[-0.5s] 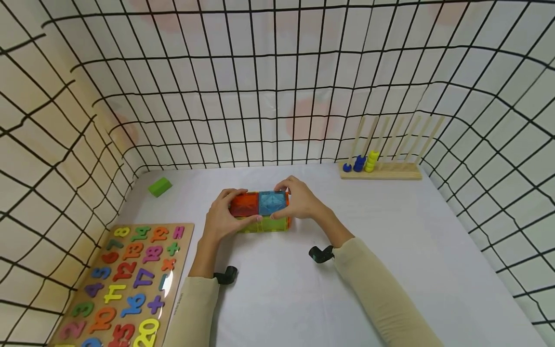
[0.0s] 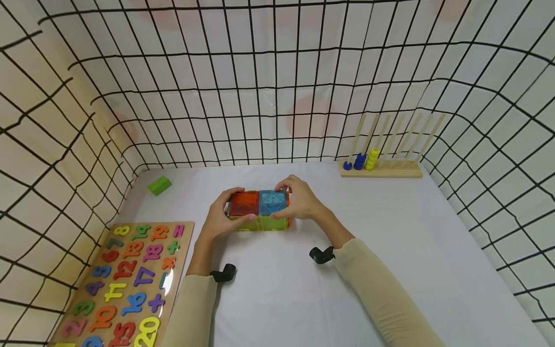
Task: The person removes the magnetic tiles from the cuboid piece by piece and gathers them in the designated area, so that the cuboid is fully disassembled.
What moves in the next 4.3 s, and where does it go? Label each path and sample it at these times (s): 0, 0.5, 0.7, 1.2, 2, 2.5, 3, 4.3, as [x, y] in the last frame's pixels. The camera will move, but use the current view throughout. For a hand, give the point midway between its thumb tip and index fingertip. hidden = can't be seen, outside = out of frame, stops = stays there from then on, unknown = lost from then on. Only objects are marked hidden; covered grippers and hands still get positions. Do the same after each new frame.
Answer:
light blue patterned square tile: [272, 201] [273, 202] [274, 203] [276, 197] [311, 188] [310, 191] [309, 188] [307, 187]
right hand: [277, 203] [277, 204] [277, 203] [281, 197] [313, 188] [314, 192] [312, 191] [308, 201]

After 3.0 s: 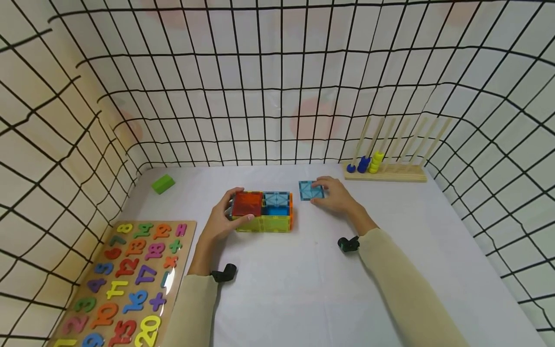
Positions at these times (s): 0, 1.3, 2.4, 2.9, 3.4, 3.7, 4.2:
right hand: [315, 193] [311, 203] [297, 209] [295, 209] [297, 211] stops

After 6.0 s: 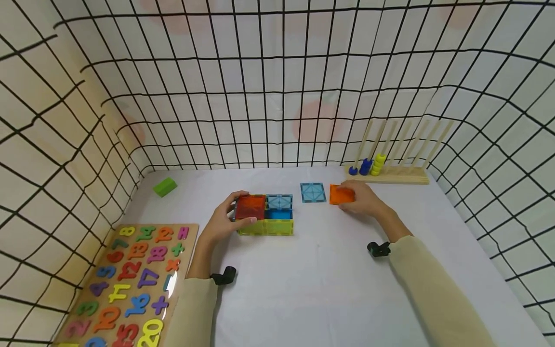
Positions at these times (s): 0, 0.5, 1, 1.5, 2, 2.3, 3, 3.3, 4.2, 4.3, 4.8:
yellow square tile: [279, 227] [279, 227] [279, 227] [279, 227] [279, 227] [279, 227] [280, 226] [280, 227] [288, 223] [293, 221] [325, 209]
right hand: [342, 196] [346, 195] [346, 191] [320, 203] [299, 215] [293, 218] [287, 220] [285, 222] [295, 217] [299, 214] [331, 201]

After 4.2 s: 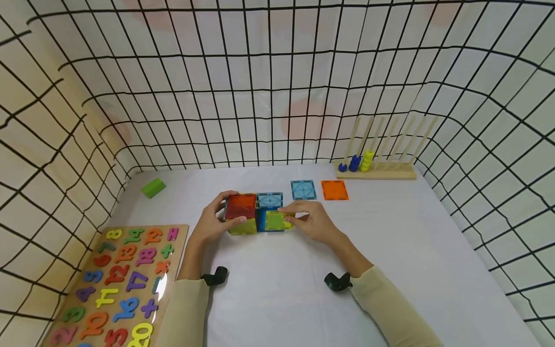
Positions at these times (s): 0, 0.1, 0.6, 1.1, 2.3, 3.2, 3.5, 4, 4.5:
yellow square tile: [278, 221] [283, 219] [315, 206] [349, 196] [365, 190] stops
right hand: [285, 215] [290, 212] [321, 198] [356, 185] [373, 185] [370, 183] [355, 184] [324, 192] [298, 199]

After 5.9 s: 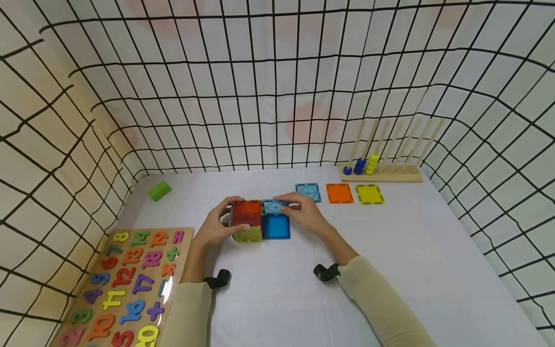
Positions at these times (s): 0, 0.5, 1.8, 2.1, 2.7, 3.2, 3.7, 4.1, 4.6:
light blue patterned square tile: [275, 207] [274, 207] [310, 215] [311, 218] stops
right hand: [281, 203] [281, 203] [315, 205] [316, 212] [315, 218] [317, 216] [314, 214] [300, 218] [284, 226]

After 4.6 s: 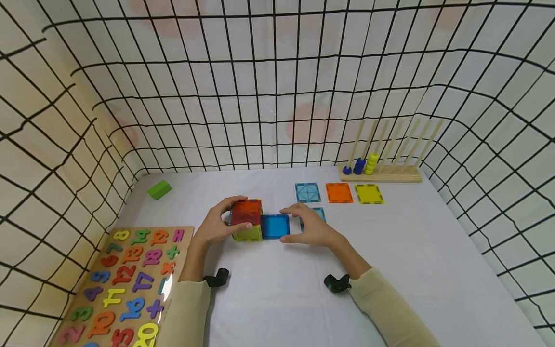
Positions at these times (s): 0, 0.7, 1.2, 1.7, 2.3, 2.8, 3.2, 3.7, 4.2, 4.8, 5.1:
dark blue square tile: [276, 227] [276, 226] [276, 226] [278, 228] [287, 224] [310, 219] [328, 217] [341, 217] stops
right hand: [284, 225] [274, 226] [273, 227] [276, 228] [284, 224] [307, 219] [325, 216] [338, 217] [343, 218] [342, 213] [335, 209]

